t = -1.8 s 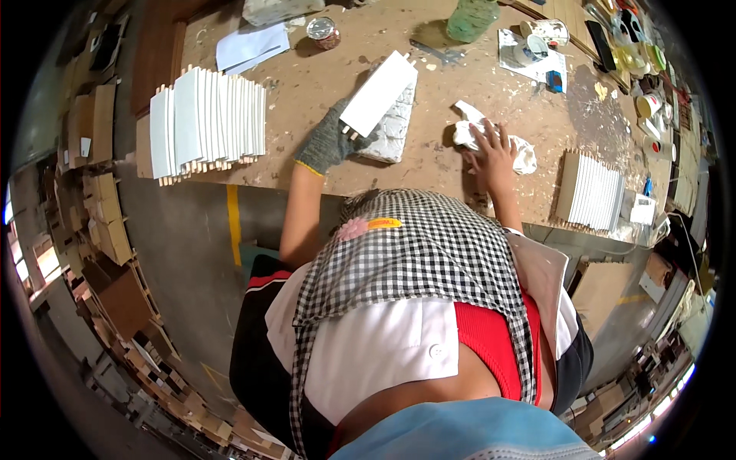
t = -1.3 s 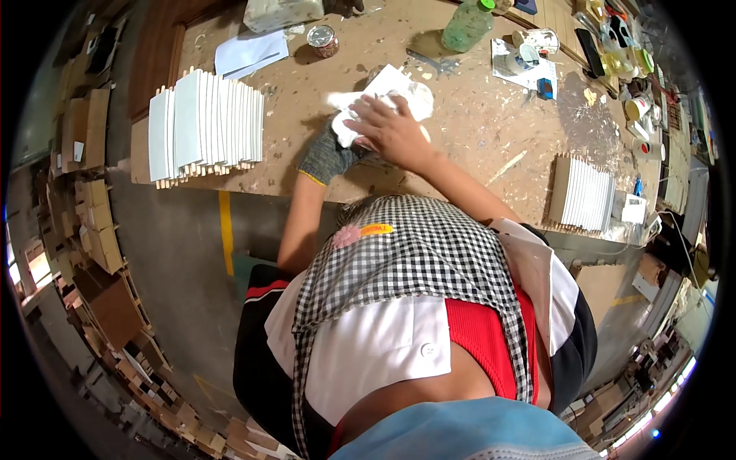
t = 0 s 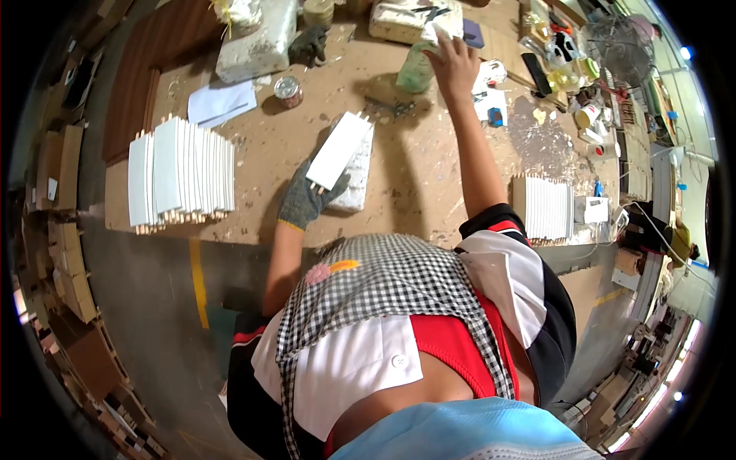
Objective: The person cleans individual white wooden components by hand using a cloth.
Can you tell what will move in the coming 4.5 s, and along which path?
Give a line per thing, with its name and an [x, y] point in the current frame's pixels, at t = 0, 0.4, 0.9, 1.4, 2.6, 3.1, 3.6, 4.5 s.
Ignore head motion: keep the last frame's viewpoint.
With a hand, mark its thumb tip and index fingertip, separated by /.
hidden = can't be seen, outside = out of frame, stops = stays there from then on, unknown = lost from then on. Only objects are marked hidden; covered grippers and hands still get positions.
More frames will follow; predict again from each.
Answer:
white cloth: [442, 40] [446, 33] [430, 37] [458, 94] [359, 138] [344, 156] [364, 187] [403, 140]
green plastic bottle: [417, 67] [421, 70] [417, 69] [467, 54] [428, 75] stops
left hand: [335, 173]/[339, 163] [314, 162]/[332, 159] [309, 158]/[331, 156] [312, 166]/[326, 163] [313, 167]/[325, 166] [325, 164]/[334, 160] [317, 163]/[335, 163] [333, 193]/[325, 165]
right hand: [430, 48]/[440, 34] [434, 41]/[444, 32] [425, 53]/[432, 41] [442, 71]/[438, 61] [360, 153]/[348, 135] [336, 191]/[316, 176] [361, 202]/[344, 195] [424, 118]/[418, 111]

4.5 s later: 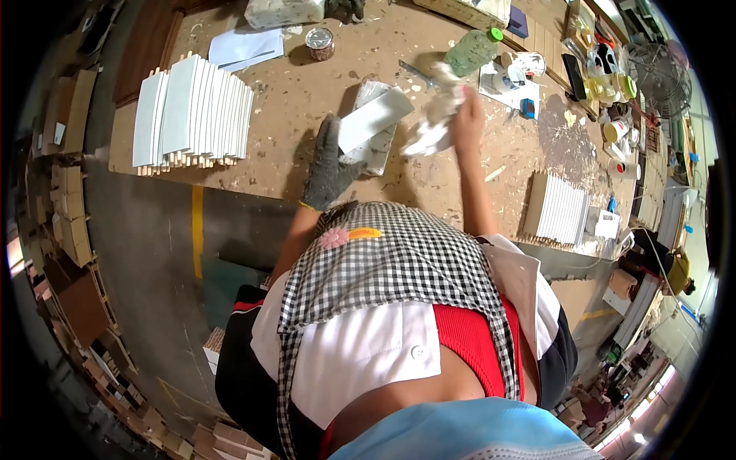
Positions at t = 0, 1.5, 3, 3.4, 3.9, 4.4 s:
white wooden slat with dowels: [374, 118] [219, 84] hidden hidden hidden hidden
white wooden slat with dowels: hidden hidden [534, 193] [535, 192] [529, 190] [443, 129]
white cloth: [437, 113] [430, 166] [519, 254] [525, 256] [502, 236] [432, 187]
white wrapped brick: [374, 130] [374, 130] [376, 125] [398, 128] [440, 131] [444, 136]
left hand: [354, 155]/[350, 124] [242, 114]/[187, 108] [374, 146]/[351, 103] [397, 150]/[370, 105] [433, 156]/[420, 112] [405, 145]/[405, 130]
right hand: [461, 94]/[455, 87] [449, 149]/[435, 138] [530, 221]/[538, 222] [529, 221]/[535, 223] [523, 217]/[525, 219] [449, 164]/[434, 162]

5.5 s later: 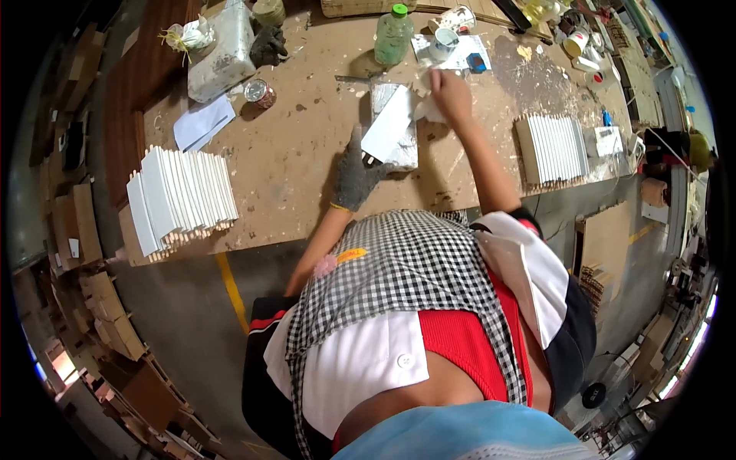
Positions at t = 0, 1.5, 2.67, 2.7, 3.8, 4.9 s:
white cloth: [430, 103] [457, 109] [448, 125] [442, 123] [388, 128] [475, 142]
left hand: [388, 159]/[356, 121] [379, 142]/[370, 133] [385, 157]/[361, 124] [383, 156]/[360, 125] [375, 152]/[368, 138] [386, 162]/[367, 124]
right hand: [429, 70]/[430, 76] [493, 97]/[479, 93] [458, 112]/[456, 114] [461, 108]/[459, 112] [402, 136]/[395, 118] [481, 107]/[486, 103]

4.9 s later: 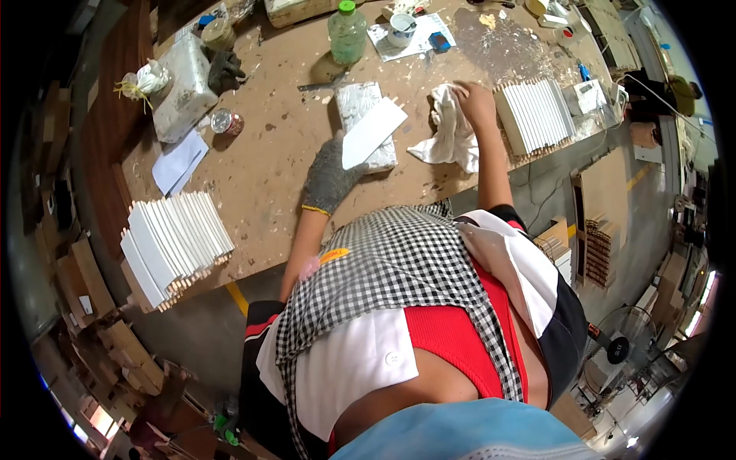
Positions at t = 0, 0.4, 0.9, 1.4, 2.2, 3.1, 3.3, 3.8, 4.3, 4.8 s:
white wooden slat with dowels: [374, 132] [372, 133] [372, 132] [371, 127] [368, 125] [378, 121] [376, 122] [371, 113] [368, 109] [373, 101]
white cloth: [449, 132] [444, 128] [444, 128] [444, 128] [399, 126] outside [351, 3] [424, 33] [343, 13] [356, 141]
green plastic bottle: [347, 33] [347, 33] [347, 33] [347, 33] [347, 33] [350, 34] [351, 35] outside [335, 39] [339, 42]
small blue block: [439, 43] [440, 42] [403, 89] [434, 56] stops
left hand: [365, 165]/[338, 131] [358, 164]/[340, 130] [359, 159]/[343, 126] [364, 162]/[342, 130] [370, 161]/[339, 128] [377, 159]/[346, 127] [375, 160]/[344, 129] [376, 159]/[338, 128] [370, 149]/[337, 123] [367, 144]/[345, 124]
right hand: [451, 88]/[456, 83] [435, 47]/[447, 41] [415, 100]/[401, 82] [434, 62]/[435, 48] [413, 118]/[410, 97] [357, 9]/outside [355, 12]/outside [452, 13]/[436, 7] [347, 17]/outside [364, 156]/[348, 134]

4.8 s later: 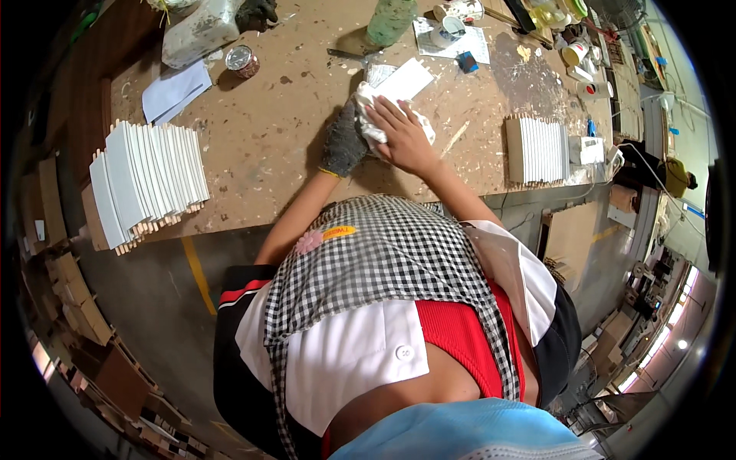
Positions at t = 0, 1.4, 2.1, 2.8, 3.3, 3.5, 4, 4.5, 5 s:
white wooden slat with dowels: [400, 87] [405, 86] [400, 90] [372, 107] [382, 106] [380, 105] [276, 98] [224, 148] [229, 142]
white wooden slat with dowels: hidden hidden hidden hidden hidden hidden [524, 151] [524, 151] [513, 128]
white cloth: [385, 118] [403, 101] [407, 122] [448, 89] [416, 82] [402, 100] [455, 143] [512, 188] [500, 170]
left hand: [381, 126]/[364, 100] [384, 132]/[364, 102] [385, 131]/[363, 99] [338, 114]/[361, 120] [370, 124]/[376, 120] [380, 128]/[381, 115] [268, 143]/[260, 134] [239, 168]/[224, 168] [272, 147]/[254, 139]
right hand: [376, 137]/[369, 110] [391, 123]/[379, 105] [399, 132]/[386, 112] [461, 87]/[454, 64] [398, 94]/[401, 76] [381, 119]/[370, 100] [452, 116]/[458, 131] [513, 169]/[528, 164] [511, 151]/[512, 160]

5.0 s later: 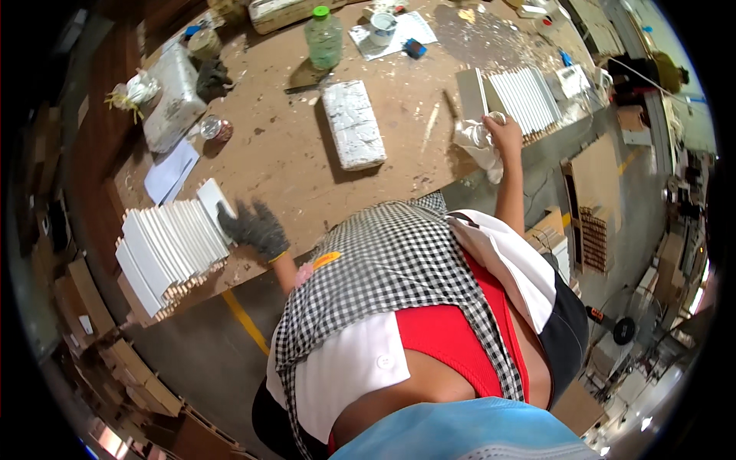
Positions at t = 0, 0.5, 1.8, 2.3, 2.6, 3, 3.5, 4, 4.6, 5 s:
white wooden slat with dowels: [471, 94] [351, 121] [337, 126] [340, 131] [340, 131] [340, 131] hidden hidden hidden hidden
white cloth: [478, 141] [397, 159] [378, 95] [416, 117] [434, 120] [397, 117] [398, 120] [366, 123] [360, 105] [356, 103]
left hand: [254, 200]/[237, 198] [328, 155]/[318, 141] [359, 150]/[321, 123] [401, 123]/[393, 111] [393, 101]/[394, 98] [394, 98]/[396, 90] [376, 91]/[379, 88] [341, 83]/[340, 84] [342, 78]/[339, 75] [340, 89]/[335, 83]
right hand: [484, 117]/[490, 126] [392, 127]/[403, 142] [381, 93]/[366, 78] [437, 102]/[425, 90] [467, 118]/[454, 109] [442, 128]/[444, 118] [429, 96]/[428, 84] [405, 120]/[404, 115] [365, 137]/[365, 114] [373, 109]/[372, 93]

